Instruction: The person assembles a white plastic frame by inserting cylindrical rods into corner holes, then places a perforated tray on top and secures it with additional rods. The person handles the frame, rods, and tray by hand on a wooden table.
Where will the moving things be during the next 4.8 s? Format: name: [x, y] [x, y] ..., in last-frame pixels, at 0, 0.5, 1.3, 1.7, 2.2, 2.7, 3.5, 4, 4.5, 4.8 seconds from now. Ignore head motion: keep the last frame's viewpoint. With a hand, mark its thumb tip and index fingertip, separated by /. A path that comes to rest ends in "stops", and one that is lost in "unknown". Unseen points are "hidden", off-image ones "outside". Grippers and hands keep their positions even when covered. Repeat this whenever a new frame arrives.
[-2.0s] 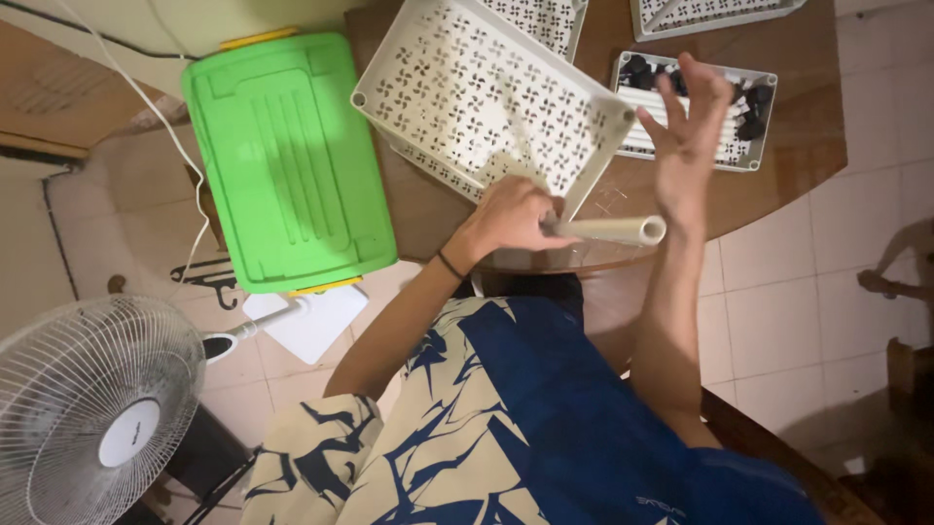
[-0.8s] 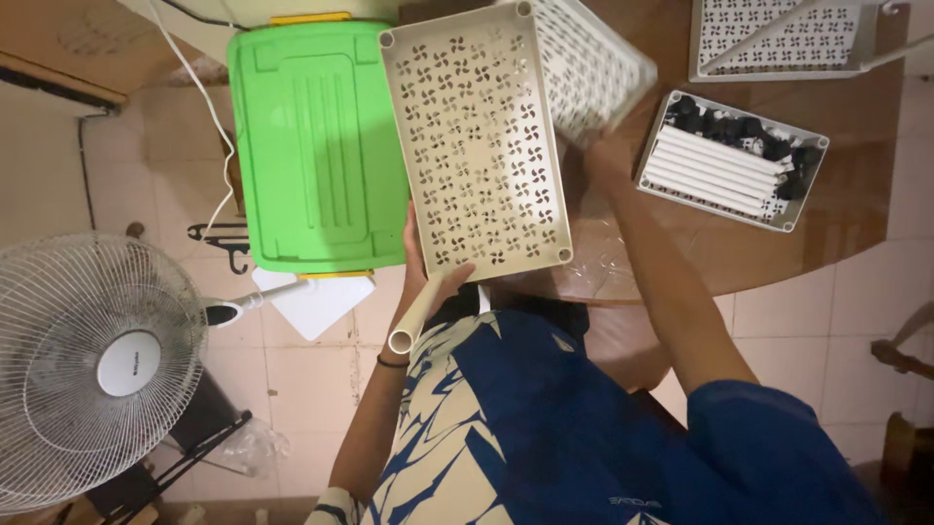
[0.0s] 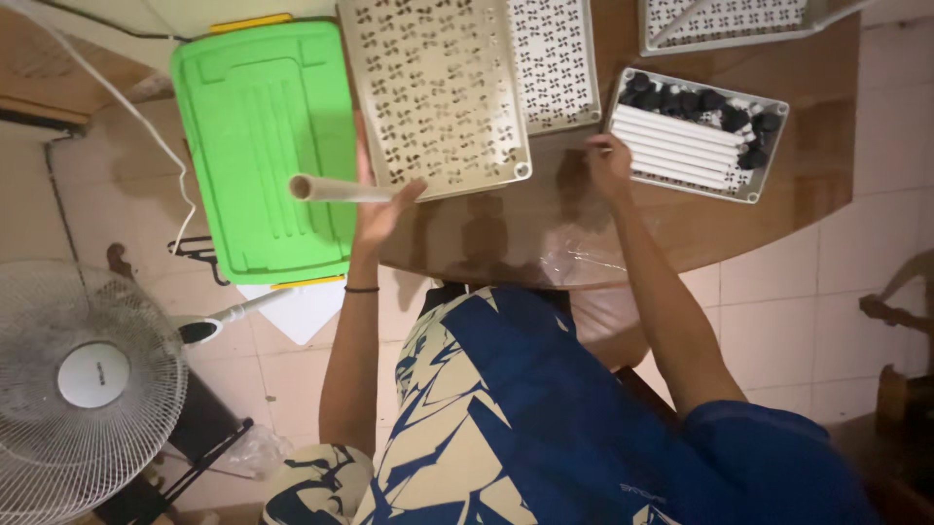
white perforated plastic rack frame: [435, 76] [423, 84] [423, 84] [423, 84] [435, 75] [448, 74] [460, 91] [459, 91] [454, 88] [452, 95]
white plastic rod: [344, 191] [314, 197] [314, 197] [314, 197] [350, 168] [375, 159] [391, 179] [389, 179] [382, 185] [375, 203]
white plastic rod: hidden [673, 164] [699, 115] [705, 119] [585, 141] [565, 142] [567, 138] [566, 140] [524, 151] [531, 160]
left hand: [428, 185]/[360, 117] [486, 255]/[483, 252] [584, 223]/[585, 218] [504, 223]/[496, 203] [508, 186]/[499, 163] [517, 178]/[509, 164] [517, 178]/[511, 160] [527, 174]/[522, 156] stops
right hand: [589, 141]/[585, 137] [657, 164]/[660, 160] [684, 129]/[706, 112] [684, 121]/[711, 99] [557, 143]/[576, 133] [573, 89]/[593, 126] [569, 116]/[580, 107] [557, 121]/[578, 120] [553, 112]/[604, 147] [572, 120]/[596, 156]

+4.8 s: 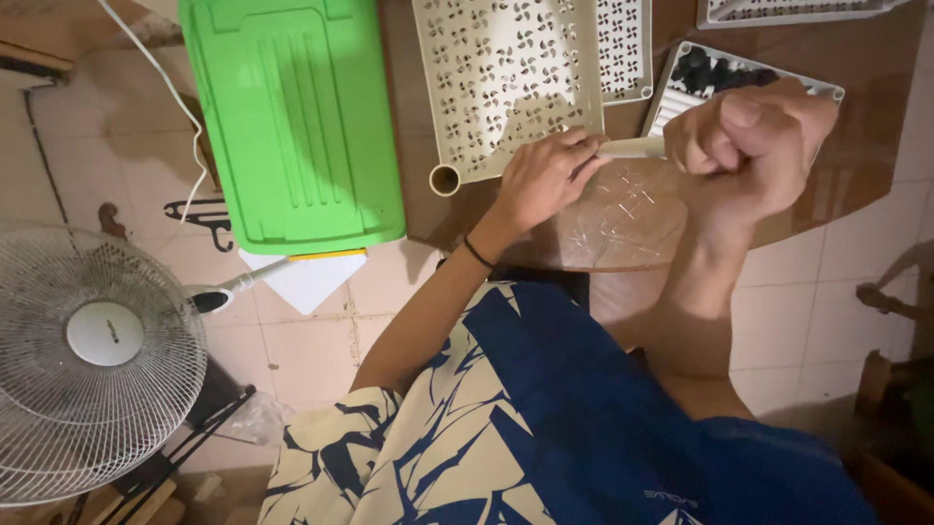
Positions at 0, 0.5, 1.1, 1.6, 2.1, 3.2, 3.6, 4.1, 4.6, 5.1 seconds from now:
white perforated plastic rack frame: [506, 66] [512, 62] [518, 52] [521, 42] [531, 36] [520, 34] [517, 26] [525, 26] [500, 26] [507, 23]
white plastic rod: [447, 179] [453, 159] [466, 152] [472, 157] [483, 164] [432, 131] [436, 125] [436, 128] [457, 135] [457, 113]
white plastic rod: [679, 146] [682, 142] [697, 128] [708, 134] [699, 130] [655, 148] [648, 142] [664, 131] [682, 101] [686, 86]
left hand: [607, 162]/[600, 143] [602, 157]/[599, 141] [606, 169]/[614, 137] [600, 162]/[612, 135] [542, 224]/[560, 212] [458, 143]/[428, 116] [473, 158]/[441, 110] [468, 152]/[448, 106] [480, 159]/[447, 106] [471, 140]/[438, 93]
right hand: [750, 106]/[754, 147] [783, 82]/[771, 87] [649, 119]/[670, 151] [675, 108]/[670, 121] [674, 98]/[671, 129] [611, 120]/[619, 152] [625, 192]/[713, 165] [388, 93]/[425, 144] [418, 122]/[444, 159] [419, 73]/[435, 121]

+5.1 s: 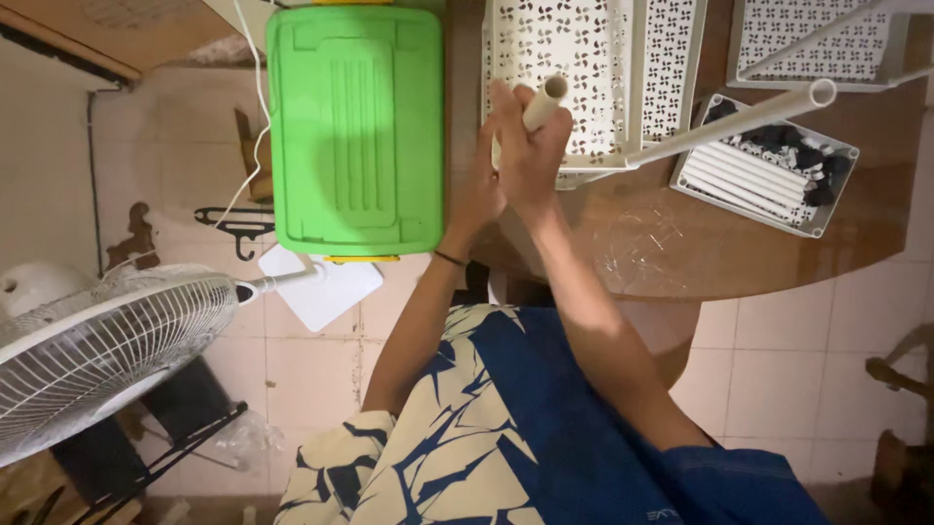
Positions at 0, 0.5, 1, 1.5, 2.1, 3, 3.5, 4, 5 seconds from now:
white perforated plastic rack frame: [560, 61] [545, 78] [539, 88] [539, 79] [541, 91] [546, 89] [534, 93] [533, 96] [547, 91]
white plastic rod: [528, 120] [452, 89] [455, 91] [455, 94] [450, 98] [447, 92] [446, 104] [460, 108] [443, 82]
white plastic rod: [727, 127] [646, 154] [645, 157] [648, 159] [649, 173] [640, 165] [649, 170] [656, 171] [628, 169]
left hand: [518, 160]/[494, 114] [478, 149]/[431, 100] [587, 204]/[576, 161] [590, 196]/[579, 176] [576, 196]/[577, 182] [565, 199]/[556, 180] [565, 198]/[549, 187] [571, 198]/[557, 188] [560, 206]/[549, 192]
right hand: [495, 84]/[501, 129] [628, 199]/[719, 165] [616, 146]/[642, 168] [629, 154]/[632, 161] [629, 153]/[628, 149] [594, 173]/[595, 189] [611, 161]/[609, 166] [637, 151]/[635, 153] [595, 165]/[594, 178]

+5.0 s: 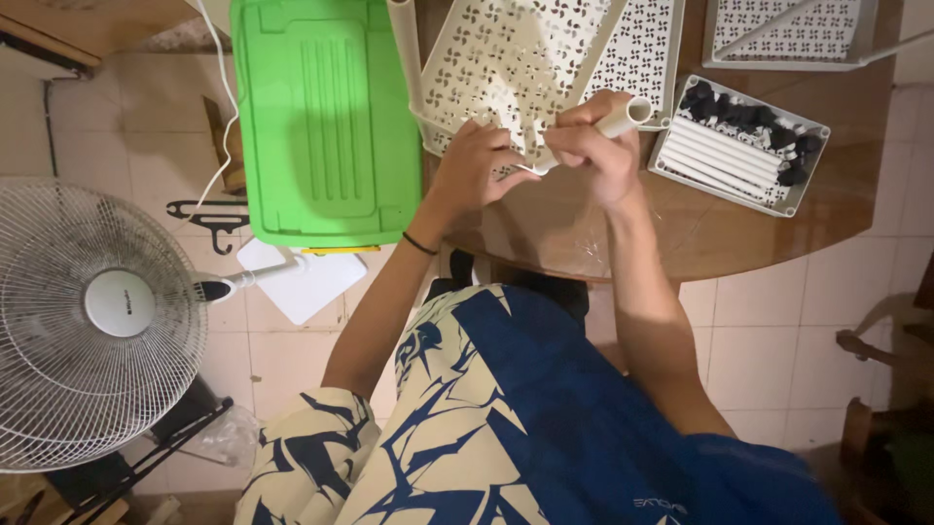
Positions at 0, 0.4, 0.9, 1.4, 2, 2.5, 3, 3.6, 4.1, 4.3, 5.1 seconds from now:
white plastic rod: [407, 52] [402, 76] [446, 113] [395, 59] [403, 59] [400, 57] [413, 52] [417, 57] [418, 61] [421, 61] [405, 66]
white plastic rod: [595, 137] [599, 137] [630, 153] [585, 122] [587, 124] [590, 123] [588, 132] [592, 135] [601, 136] [603, 139] [586, 130]
left hand: [533, 181]/[521, 167] [534, 176]/[523, 165] [555, 179]/[545, 170] [538, 170]/[531, 155] [535, 173]/[523, 160] [529, 172]/[520, 159] [536, 179]/[524, 161] stops
right hand: [563, 134]/[563, 147] [561, 127]/[561, 126] [620, 130]/[629, 127] [545, 136]/[566, 144] [545, 117]/[569, 151] [559, 86]/[560, 128] [549, 123]/[568, 139] [565, 128]/[591, 157] [595, 105]/[595, 114] [613, 106]/[618, 105] [549, 144]/[584, 159]

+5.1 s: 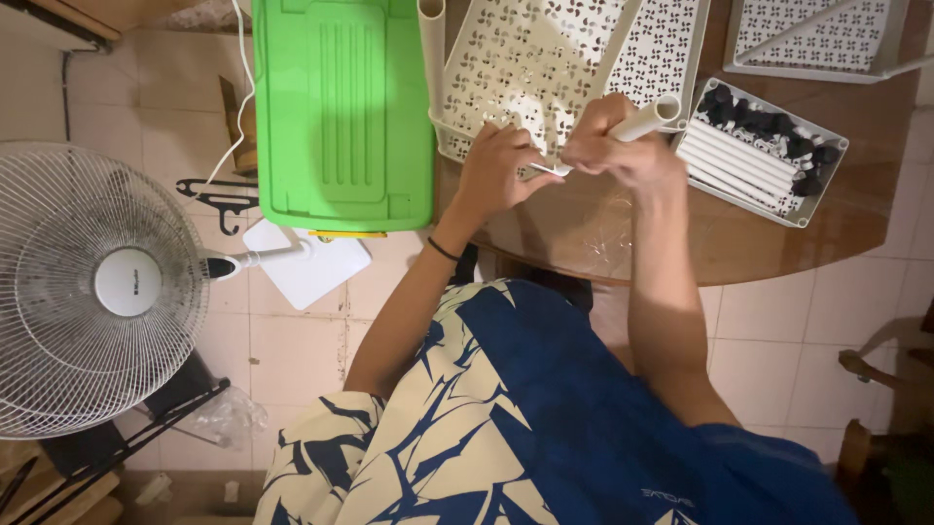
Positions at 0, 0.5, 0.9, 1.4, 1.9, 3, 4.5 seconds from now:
white perforated plastic rack frame: [531, 66] [540, 64] [535, 62] [544, 62] [544, 67] [538, 71] [549, 75]
white plastic rod: [433, 61] [432, 62] [441, 84] [436, 62] [428, 49] [415, 51] [354, 83]
white plastic rod: [616, 137] [619, 140] [634, 142] [617, 147] [600, 156] [577, 165] outside
left hand: [560, 184]/[541, 166] [556, 185]/[537, 165] [562, 182]/[545, 170] [556, 189]/[541, 175] [539, 193]/[523, 175] [545, 190]/[524, 164] [403, 119]/[398, 106]
right hand: [577, 148]/[611, 165] [577, 114]/[590, 161] [611, 111]/[603, 129] [579, 174]/[595, 165] [553, 162]/[587, 184] [529, 145]/[554, 152] [628, 194]/[610, 168]

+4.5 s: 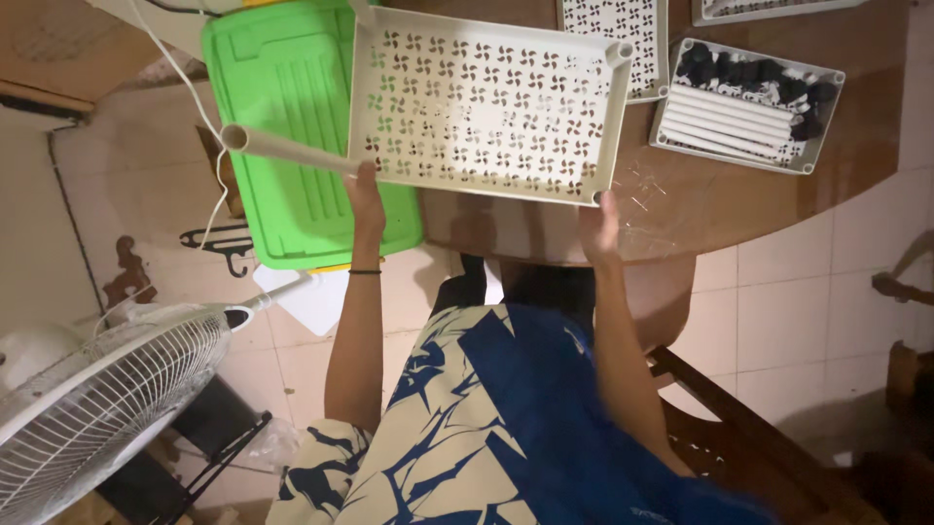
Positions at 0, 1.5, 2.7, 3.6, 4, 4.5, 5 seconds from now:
white perforated plastic rack frame: [489, 108] [485, 119] [473, 127] stops
white plastic rod: [299, 153] [285, 163] [253, 181] stops
white plastic rod: [359, 7] outside outside stops
white plastic rod: hidden hidden hidden [714, 156] [712, 151] [844, 80] [816, 165]
left hand: [368, 161]/[362, 147] [564, 185]/[559, 227] [746, 153]/[738, 196] [664, 172]/[655, 190] [670, 190]/[668, 204] [723, 205]/[723, 223] [577, 191]/[555, 186]
right hand: [608, 196]/[587, 169] [638, 215]/[633, 215] [815, 153]/[825, 140] [689, 153]/[691, 148] [684, 148]/[688, 137] [852, 82]/[857, 71] [830, 155]/[859, 148]

